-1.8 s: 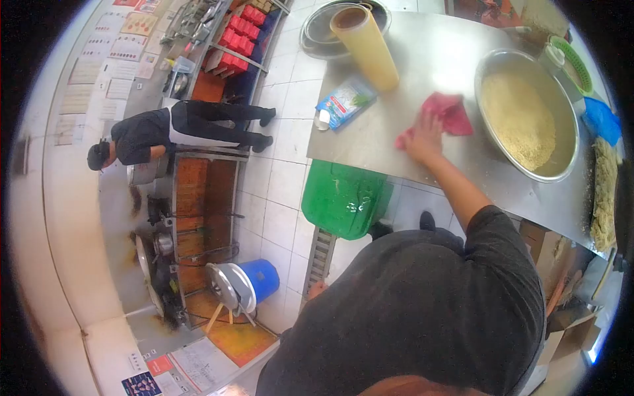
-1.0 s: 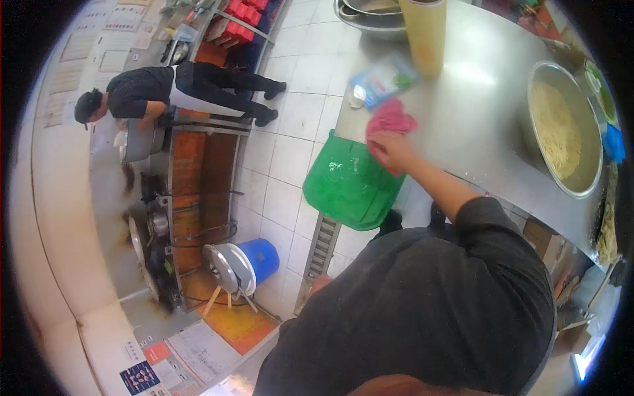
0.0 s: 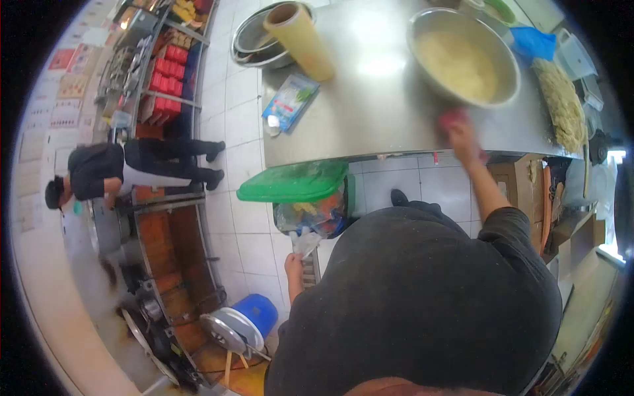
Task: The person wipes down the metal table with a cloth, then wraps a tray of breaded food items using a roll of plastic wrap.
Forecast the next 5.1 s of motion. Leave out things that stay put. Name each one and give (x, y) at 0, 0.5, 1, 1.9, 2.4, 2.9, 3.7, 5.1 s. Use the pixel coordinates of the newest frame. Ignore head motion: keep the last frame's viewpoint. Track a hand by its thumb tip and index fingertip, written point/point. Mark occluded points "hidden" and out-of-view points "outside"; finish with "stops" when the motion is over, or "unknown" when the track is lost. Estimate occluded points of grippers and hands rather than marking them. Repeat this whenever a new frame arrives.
pink cloth: (456, 124) (396, 118) (513, 142) (340, 182) (358, 185) (410, 153) (442, 116) (460, 100)
large steel bowl of breadcrumbs: (463, 57) (463, 57) (463, 57) (463, 57) (456, 64) (389, 17) (371, 5) (371, 5)
crumpled clear plastic scrap: (305, 243) (300, 217) hidden hidden hidden hidden hidden hidden
left hand: (301, 253)/(300, 257) (307, 226)/(306, 227) (346, 249)/(343, 245) (336, 178)/(335, 168) (353, 183)/(351, 175) (409, 154)/(403, 147) (440, 113)/(434, 105) (352, 230)/(353, 234)
right hand: (451, 132)/(449, 128) (427, 136)/(417, 120) (506, 153)/(509, 157) (489, 122)/(490, 121) (480, 109)/(477, 106) (428, 53)/(422, 57) (500, 76)/(468, 73) (462, 100)/(462, 88)

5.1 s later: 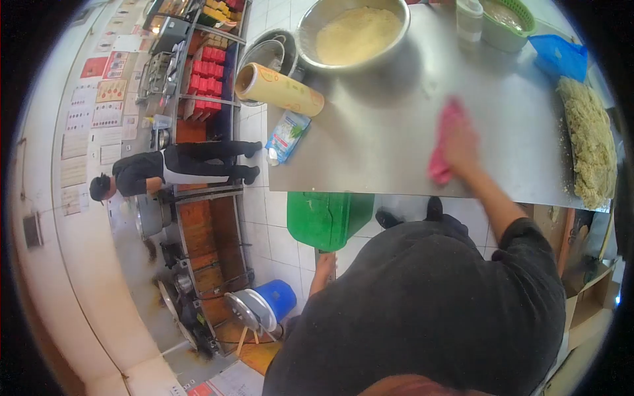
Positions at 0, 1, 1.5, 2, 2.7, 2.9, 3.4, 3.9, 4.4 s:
pink cloth: (448, 139) (536, 143) (420, 152) (552, 227) (450, 177) (545, 182) (413, 148) (412, 175) (298, 182)
left hand: (334, 253)/(336, 255) (334, 288)/(332, 283) (323, 235)/(323, 234) (346, 259)/(345, 256) (340, 238)/(339, 236) (339, 268)/(337, 265) (336, 242)/(335, 241) (399, 204)/(398, 189) (304, 193)/(305, 193)
right hand: (449, 140)/(454, 124) (536, 139)/(545, 129) (419, 163)/(412, 144) (557, 222)/(562, 212) (452, 185)/(449, 177) (546, 182)/(545, 176) (449, 145)/(437, 127) (445, 157)/(443, 143) (490, 171)/(492, 155)

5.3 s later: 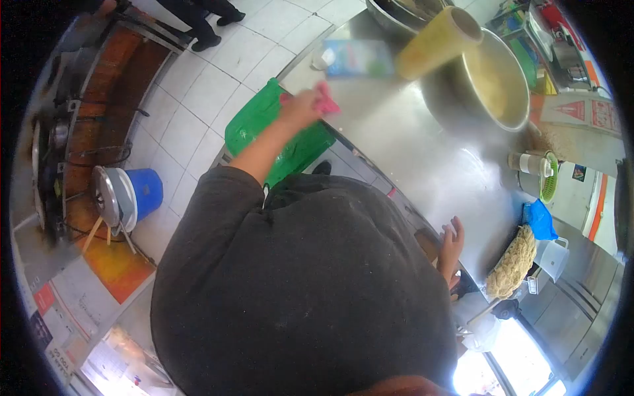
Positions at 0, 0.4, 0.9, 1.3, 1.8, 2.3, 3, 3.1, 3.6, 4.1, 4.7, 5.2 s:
pink cloth: (321, 101) (316, 102) (335, 110) (338, 111) (338, 112) (337, 113) (330, 123) (352, 143) (280, 71) (396, 139) (356, 94) (373, 136)
left hand: (320, 111)/(320, 100) (314, 114)/(314, 104) (336, 124)/(328, 109) (337, 126)/(329, 108) (339, 125)/(329, 103) (343, 124)/(334, 107) (359, 157)/(362, 156) (352, 167)/(357, 168) (282, 64)/(291, 68) (396, 133)/(395, 116) (364, 112)/(367, 89) (391, 162)/(392, 153)
right hand: (448, 226)/(455, 218) (438, 225)/(446, 217) (434, 220)/(444, 212) (432, 221)/(441, 213) (431, 218)/(441, 209) (432, 223)/(442, 215) (426, 220)/(434, 212) (428, 218)/(437, 209) (424, 227)/(434, 217) (421, 229)/(431, 219) (413, 247)/(420, 239) (410, 187)/(427, 173)

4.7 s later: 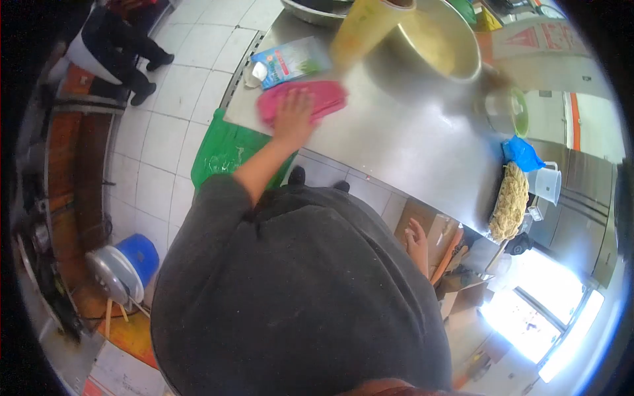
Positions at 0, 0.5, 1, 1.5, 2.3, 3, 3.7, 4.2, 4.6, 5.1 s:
pink cloth: (302, 102) (333, 138) (404, 174) (373, 167) (385, 160) (342, 170) (373, 143) (365, 128) (474, 151) (446, 148)
left hand: (316, 118)/(311, 93) (359, 157)/(357, 148) (282, 134)/(286, 128) (281, 142)/(280, 129) (302, 120)/(300, 110) (304, 121)/(301, 111) (371, 168)/(371, 150) (316, 124)/(306, 111) (327, 140)/(320, 125) (443, 169)/(444, 163)
right hand: (407, 230)/(412, 219) (386, 178)/(398, 158) (415, 188)/(418, 184) (391, 179)/(395, 174) (375, 169)/(394, 156) (326, 181)/(321, 170) (379, 151)/(389, 133) (339, 143)/(346, 117) (473, 150)/(479, 144) (431, 167)/(427, 156)

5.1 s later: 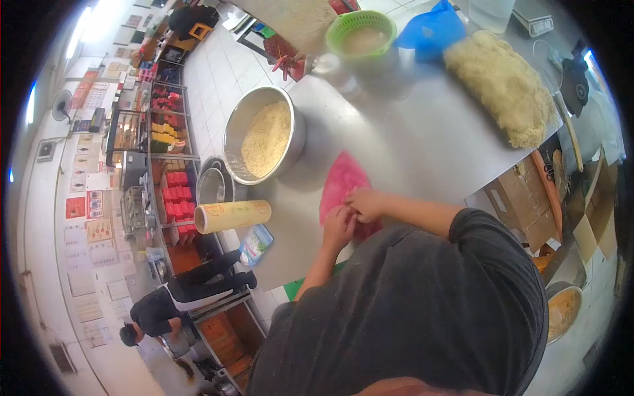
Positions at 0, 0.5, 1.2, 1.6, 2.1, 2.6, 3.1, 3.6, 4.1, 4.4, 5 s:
pink cloth: (347, 191) (356, 198) (352, 198) (352, 198) (351, 199) (351, 200) (351, 199) (350, 199) (348, 195) (397, 83) (367, 187)
left hand: (355, 215)/(351, 208) (358, 195)/(351, 196) (355, 194)/(348, 195) (354, 194)/(348, 196) (354, 194)/(348, 196) (354, 194)/(348, 196) (354, 194)/(347, 196) (353, 193)/(347, 196) (319, 190)/(319, 189) (325, 218)/(321, 219) (336, 218)/(334, 222)
right hand: (358, 215)/(349, 210) (391, 112)/(394, 109) (386, 110)/(388, 110) (385, 115)/(386, 115) (383, 104)/(384, 104) (382, 101)/(385, 101) (385, 103)/(386, 102) (391, 103)/(392, 100) (351, 201)/(345, 197) (406, 80)/(405, 70) (368, 203)/(361, 196)

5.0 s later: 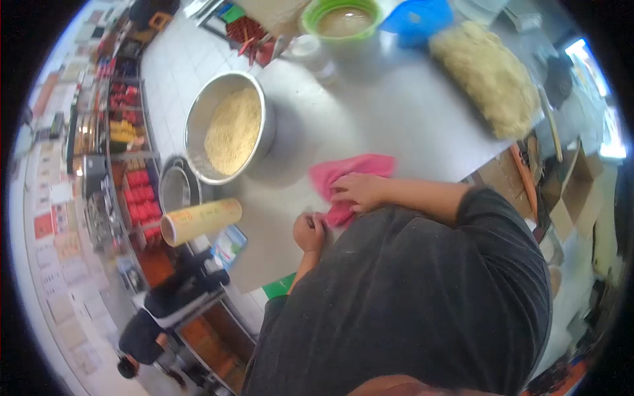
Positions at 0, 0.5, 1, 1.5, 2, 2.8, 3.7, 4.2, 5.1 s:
pink cloth: (349, 180) (477, 146) (295, 225) (284, 162) (293, 157) (377, 184) (431, 190) (393, 215) (378, 151)
left hand: (316, 215)/(314, 219) (303, 235)/(300, 229) (291, 252)/(283, 241) (285, 267)/(271, 256) (285, 267)/(271, 256) (289, 266)/(273, 254) (347, 253)/(349, 243) (390, 205)/(389, 193) (420, 185)/(408, 166)
right hand: (350, 197)/(342, 190) (467, 160)/(478, 150) (316, 252)/(311, 240) (284, 174)/(285, 162) (283, 159)/(282, 140) (389, 192)/(389, 172) (451, 196)/(449, 188) (454, 210)/(448, 199) (512, 141)/(504, 136)

